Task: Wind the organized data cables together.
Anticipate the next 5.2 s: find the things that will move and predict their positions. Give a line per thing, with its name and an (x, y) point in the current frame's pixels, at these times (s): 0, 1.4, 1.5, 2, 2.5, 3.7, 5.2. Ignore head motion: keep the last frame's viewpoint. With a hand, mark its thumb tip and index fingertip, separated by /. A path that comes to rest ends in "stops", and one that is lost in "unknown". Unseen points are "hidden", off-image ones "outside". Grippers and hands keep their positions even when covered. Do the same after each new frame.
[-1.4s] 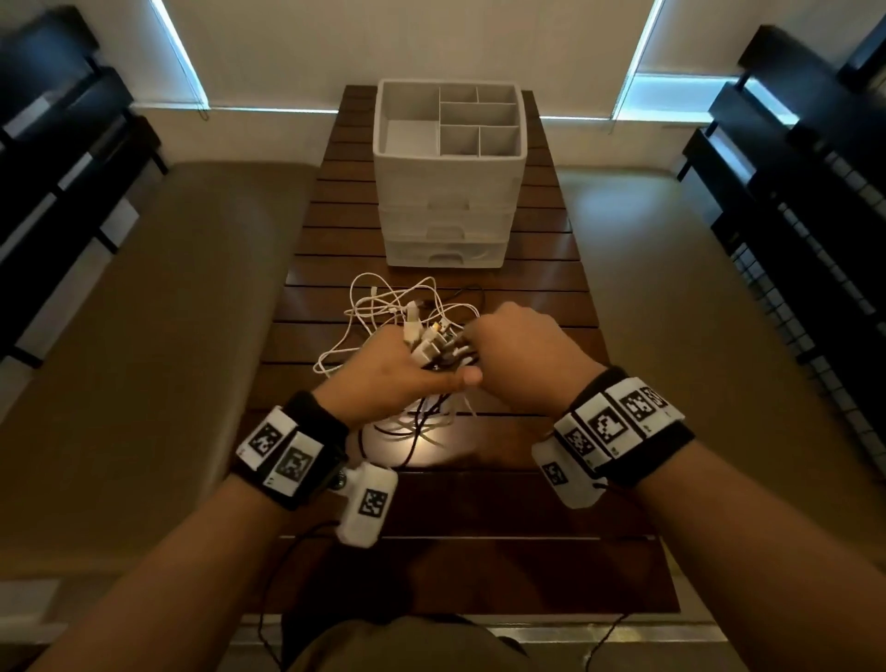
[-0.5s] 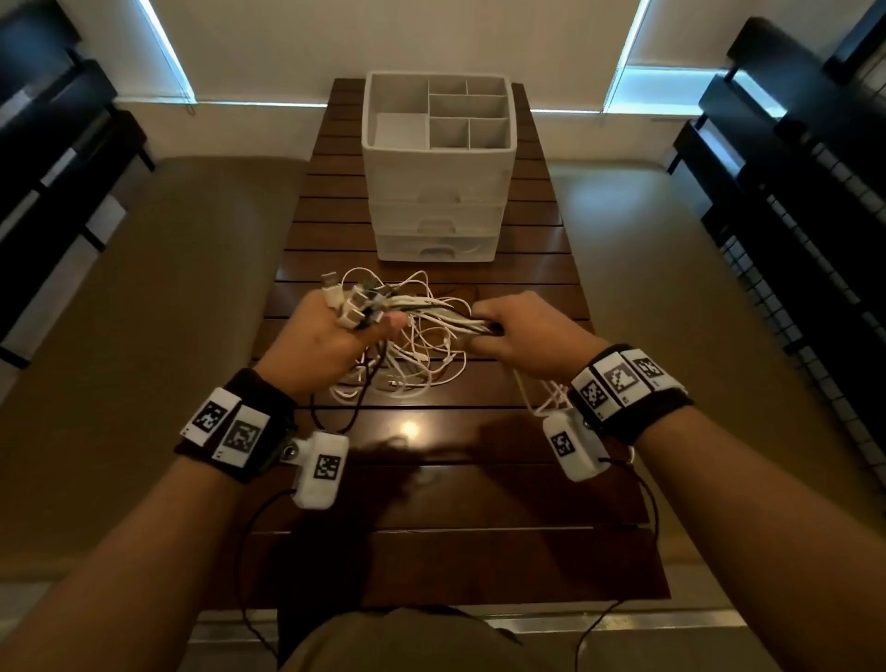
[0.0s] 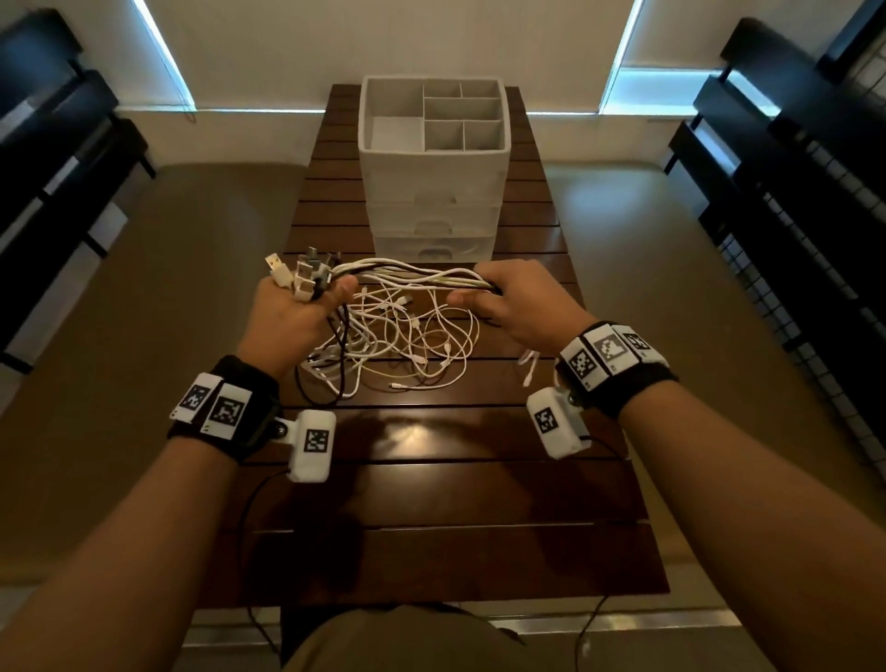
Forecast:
bundle of white and black data cables: (388, 274) (412, 345) (412, 377) (387, 363) (390, 400) (388, 383) (392, 382)
white data cable: hidden hidden hidden hidden (416, 314) (375, 308) (343, 207)
left hand: (350, 277)/(346, 289) (429, 363)/(427, 352) (405, 329)/(396, 337) (368, 257)/(371, 315) (395, 321)/(366, 341) (384, 323)/(362, 339) (366, 299)/(354, 327)
right hand: (447, 298)/(467, 311) (422, 382)/(432, 366) (450, 367)/(476, 359) (404, 413)/(389, 334) (368, 424)/(389, 416) (409, 301)/(405, 305) (435, 128)/(441, 113)

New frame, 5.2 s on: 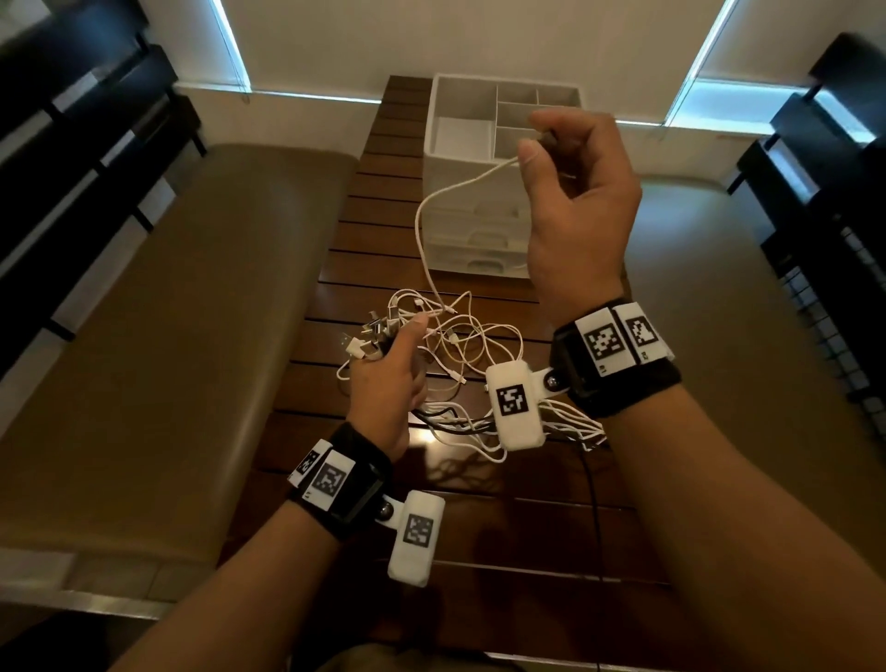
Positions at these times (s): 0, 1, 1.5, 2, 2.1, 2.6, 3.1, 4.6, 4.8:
bundle of white and black data cables: (446, 416) (459, 403) (468, 409) (468, 396) (451, 379) (442, 385) (446, 366) (442, 418) (454, 432)
white data cable: (422, 229) (462, 365) (480, 374) hidden hidden hidden hidden hidden hidden
left hand: (425, 322)/(412, 352) (456, 305)/(461, 323) (467, 322)/(468, 354) (464, 284)/(481, 289) (464, 277)/(458, 297) (424, 295)/(381, 319) (405, 295)/(363, 325) (382, 294)/(340, 344) (394, 300)/(352, 352)
right hand: (534, 148)/(541, 131) (447, 307)/(454, 300) (459, 296)/(458, 286) (433, 261)/(437, 206) (433, 309)/(425, 293) (506, 395)/(521, 398) (537, 344)/(547, 342) (536, 386)/(551, 397) (517, 426)/(535, 427)

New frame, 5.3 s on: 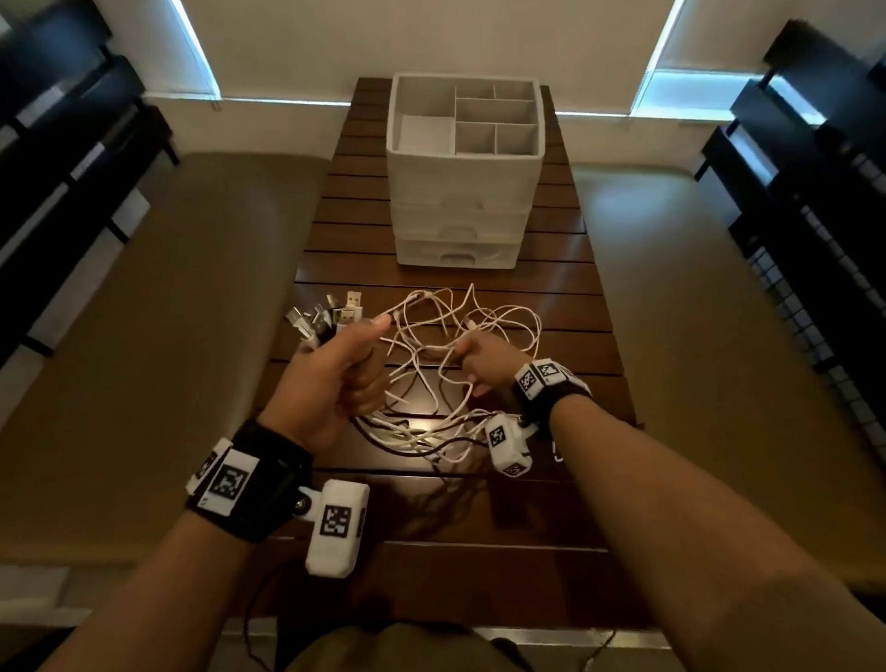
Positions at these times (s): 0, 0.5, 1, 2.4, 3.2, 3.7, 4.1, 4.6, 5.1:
bundle of white and black data cables: (413, 436) (404, 447) (419, 421) (420, 392) (425, 376) (428, 399) (427, 418) (421, 397) (401, 365)
white data cable: (450, 333) (450, 337) (438, 311) (426, 302) (422, 312) (447, 268) (374, 291) (421, 322) (437, 450)
left hand: (383, 325)/(338, 359) (379, 338)/(338, 374) (386, 302)/(394, 339) (392, 270)/(400, 284) (359, 256)/(367, 259) (386, 277)/(406, 288) (441, 327)/(438, 337) (381, 261)/(404, 279) (394, 261)/(395, 301)
right hand: (465, 363)/(456, 369) (486, 379)/(489, 385) (463, 326)/(458, 326) (413, 267)/(408, 287) (502, 355)/(505, 358) (453, 311)/(437, 284) (417, 268)/(416, 285) (431, 319)/(427, 325) (424, 384)/(423, 383)

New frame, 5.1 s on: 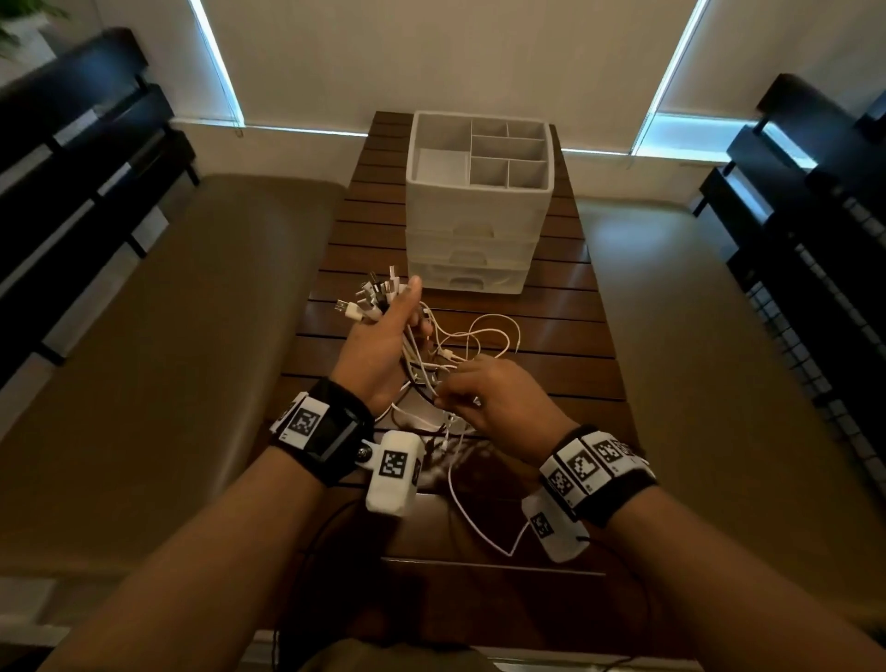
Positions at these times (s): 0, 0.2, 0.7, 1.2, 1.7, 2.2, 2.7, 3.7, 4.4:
bundle of white and black data cables: (418, 381) (419, 384) (427, 418) (452, 437) (449, 441) (447, 433) (435, 403) (429, 455) (425, 462)
white data cable: (450, 464) (451, 474) (485, 351) (519, 384) (509, 396) (486, 383) hidden hidden hidden
white USB cable: (478, 333) (478, 333) (478, 333) (478, 333) (478, 333) (478, 333) (478, 333) (431, 333) (421, 320)
left hand: (415, 282)/(414, 319) (412, 283)/(410, 315) (378, 305)/(352, 326) (464, 332)/(457, 346) (416, 346)/(417, 365) (439, 322)/(428, 348) (370, 270)/(368, 332) (380, 365)/(356, 394) (403, 372)/(370, 392)
right hand: (437, 400)/(436, 399) (436, 398)/(443, 400) (524, 314)/(523, 326) (473, 333)/(499, 344) (552, 367)/(566, 371) (469, 364)/(474, 383) (503, 428)/(518, 360) (450, 344)/(460, 360) (459, 310)/(460, 313)

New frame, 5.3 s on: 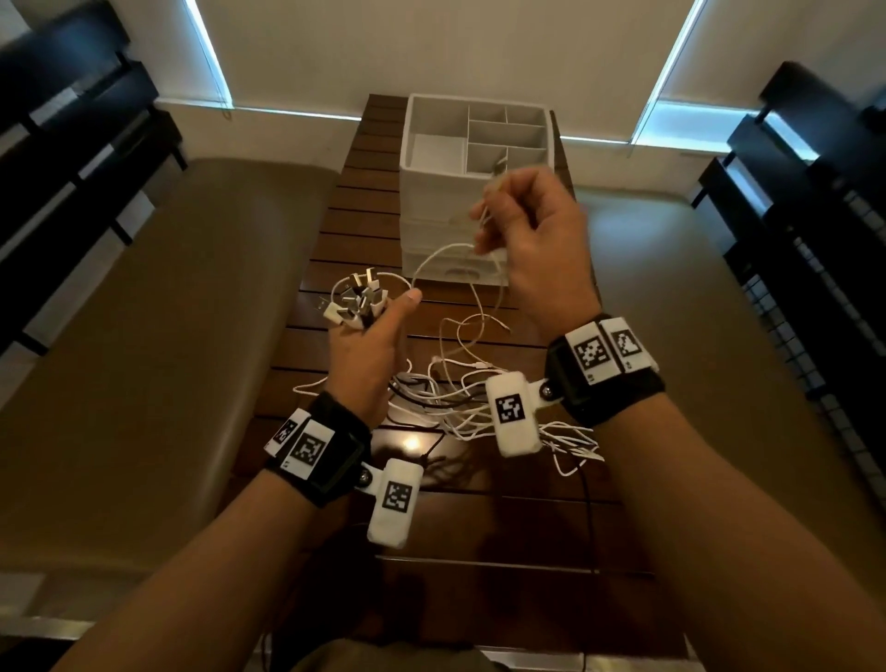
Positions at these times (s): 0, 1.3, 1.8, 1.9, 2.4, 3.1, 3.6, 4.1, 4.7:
bundle of white and black data cables: (436, 405) (430, 355) (450, 438) (451, 442) (458, 423) (453, 438) (450, 426) (458, 422) (439, 404)
white USB cable: (450, 256) (434, 341) (473, 316) (467, 314) (462, 316) (476, 287) (472, 303) (471, 351) (440, 281)
left hand: (414, 298)/(390, 322) (426, 255)/(423, 298) (422, 324)/(391, 353) (423, 324)/(395, 362) (452, 297)/(446, 296) (425, 320)/(412, 332) (406, 310)/(403, 322) (454, 309)/(450, 300) (367, 284)/(376, 302)
right hand: (498, 201)/(489, 202) (433, 348)/(434, 341) (486, 274)/(490, 279) (471, 265)/(474, 273) (441, 262)/(430, 261) (496, 244)/(467, 222) (487, 255)/(456, 239) (466, 294)/(434, 250) (490, 286)/(487, 297)

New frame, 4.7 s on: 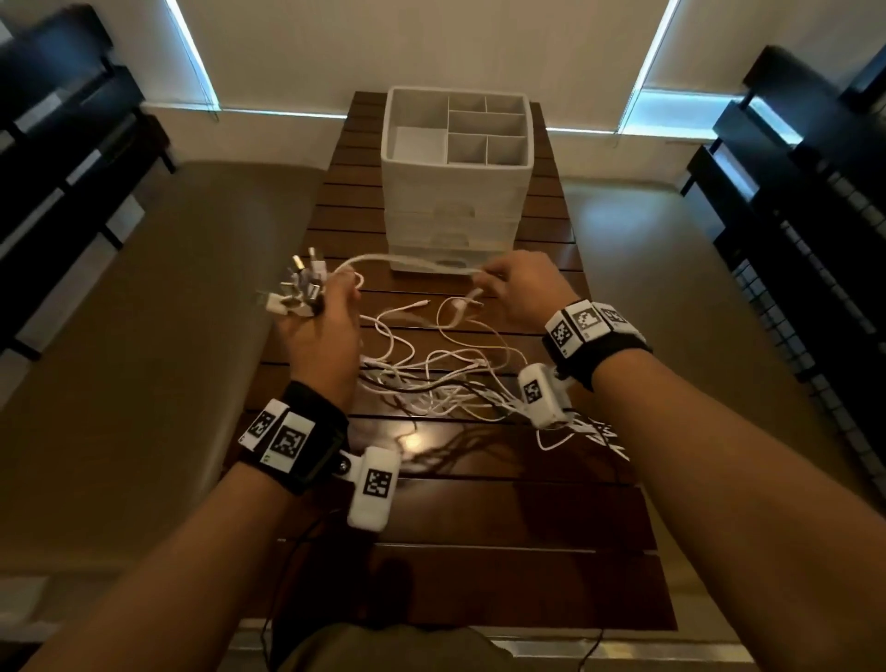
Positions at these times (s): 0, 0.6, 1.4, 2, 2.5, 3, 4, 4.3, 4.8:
bundle of white and black data cables: (422, 388) (428, 385) (426, 405) (429, 390) (424, 394) (435, 389) (398, 365) (399, 390) (406, 406)
white USB cable: (415, 263) (416, 250) (472, 282) (518, 287) (512, 336) (516, 307) hidden hidden hidden
left hand: (346, 271)/(357, 290) (364, 267)/(355, 262) (349, 288)/(361, 309) (287, 261)/(316, 318) (305, 247)/(326, 311) (321, 250)/(338, 312) (333, 231)/(311, 305) (351, 261)/(325, 312) (325, 291)/(311, 345)
right hand: (471, 272)/(470, 284) (515, 276)/(497, 279) (567, 310)/(563, 315) (604, 366)/(606, 368) (583, 407)/(593, 390) (619, 367)/(615, 365) (405, 385)/(432, 386) (426, 409)/(443, 413) (443, 329)/(449, 333)

